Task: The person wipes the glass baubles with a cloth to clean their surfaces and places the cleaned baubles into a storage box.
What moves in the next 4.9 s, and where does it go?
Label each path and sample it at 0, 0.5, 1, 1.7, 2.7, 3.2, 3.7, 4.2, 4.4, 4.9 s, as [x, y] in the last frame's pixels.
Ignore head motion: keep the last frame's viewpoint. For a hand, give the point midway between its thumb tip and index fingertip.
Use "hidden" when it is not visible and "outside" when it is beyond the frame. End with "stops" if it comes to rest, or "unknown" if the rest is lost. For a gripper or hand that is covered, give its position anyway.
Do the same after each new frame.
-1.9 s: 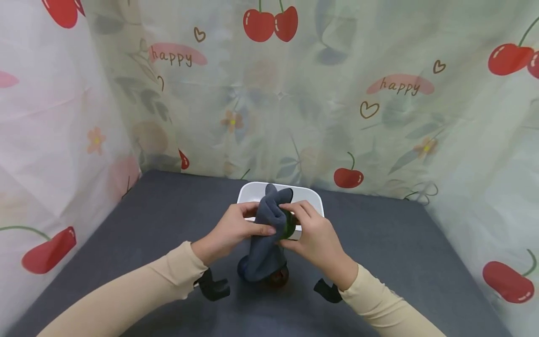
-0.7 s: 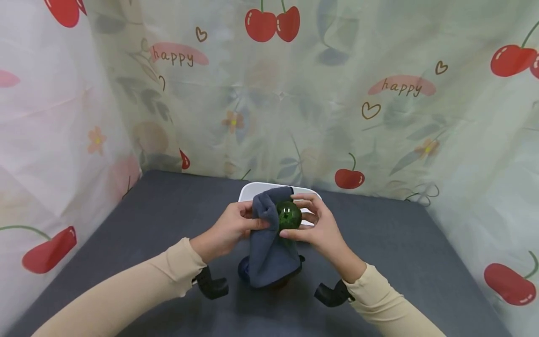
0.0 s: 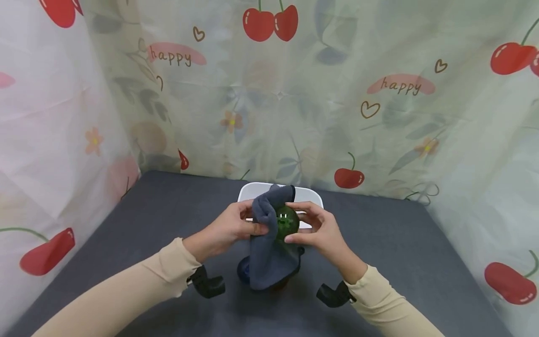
right hand: [284, 221] [280, 222] [276, 226] [276, 227] [280, 226] [276, 229] [276, 227] [282, 230] [281, 222] [280, 227]

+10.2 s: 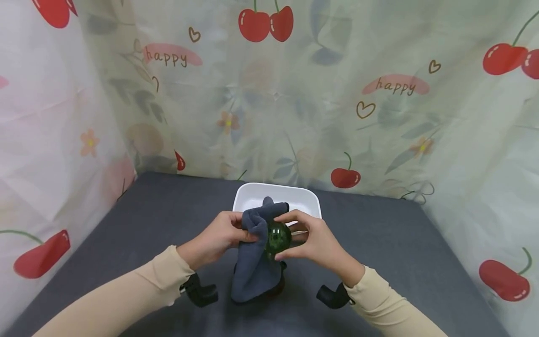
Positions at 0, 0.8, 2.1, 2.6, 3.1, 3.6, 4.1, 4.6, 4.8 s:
dark gray cloth: [254, 252] [264, 244] [255, 245] [253, 239] [253, 241] stops
green glass bauble: [279, 238] [281, 222] [276, 230] [276, 233] [277, 231] [277, 229] [281, 237] [279, 231] [280, 228]
right hand: [275, 237] [279, 222] [274, 229] [272, 230] [274, 230] [276, 228] [275, 233] [276, 229] [278, 228]

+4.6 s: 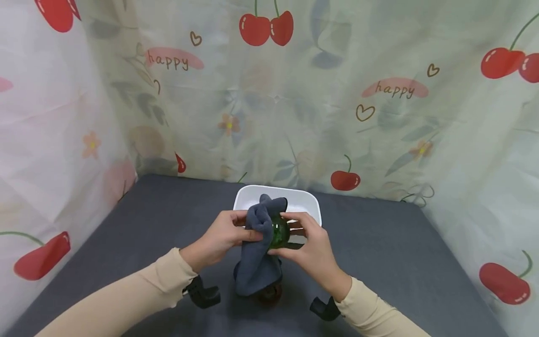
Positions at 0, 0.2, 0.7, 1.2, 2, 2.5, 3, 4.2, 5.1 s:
dark gray cloth: [256, 246] [255, 247] [254, 248] [260, 249] [255, 247] [255, 247] [257, 252] [227, 236] [219, 235]
green glass bauble: [280, 233] [279, 228] [280, 235] [285, 229] [279, 229] [277, 233] [280, 231] [297, 207] [287, 221]
left hand: [265, 225] [262, 225] [262, 228] [267, 226] [261, 226] [263, 226] [264, 226] [227, 215] [217, 213]
right hand: [276, 231] [279, 230] [274, 234] [277, 227] [276, 229] [271, 233] [275, 230] [295, 206] [285, 219]

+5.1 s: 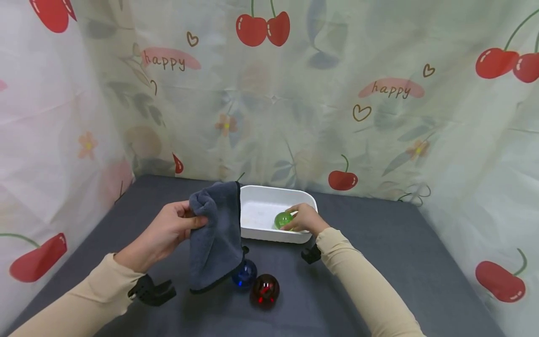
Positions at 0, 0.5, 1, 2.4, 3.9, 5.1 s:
dark gray cloth: [216, 236] [216, 234] [218, 236] [218, 235] [255, 246] [253, 243]
green glass bauble: [284, 221] [261, 223] [261, 223] [261, 223] hidden hidden
red glass bauble: [265, 290] [265, 290] [265, 290] [274, 289] [276, 236] [275, 230]
left hand: [214, 213] [213, 213] [215, 214] [216, 214] [264, 226] [260, 223]
right hand: [283, 219] [285, 210] [277, 267] [273, 285] [271, 233] [268, 228]

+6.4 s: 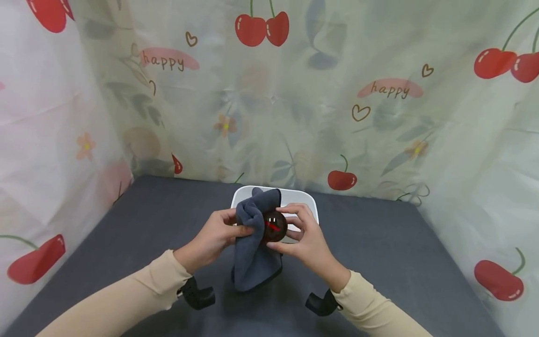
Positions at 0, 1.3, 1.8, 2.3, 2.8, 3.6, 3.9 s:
red glass bauble: [275, 226] [273, 235] [274, 238] [275, 231] [273, 233] [276, 234] [274, 227]
right hand: [273, 226] [269, 232] [268, 236] [271, 230] [268, 232] [270, 234] [273, 226]

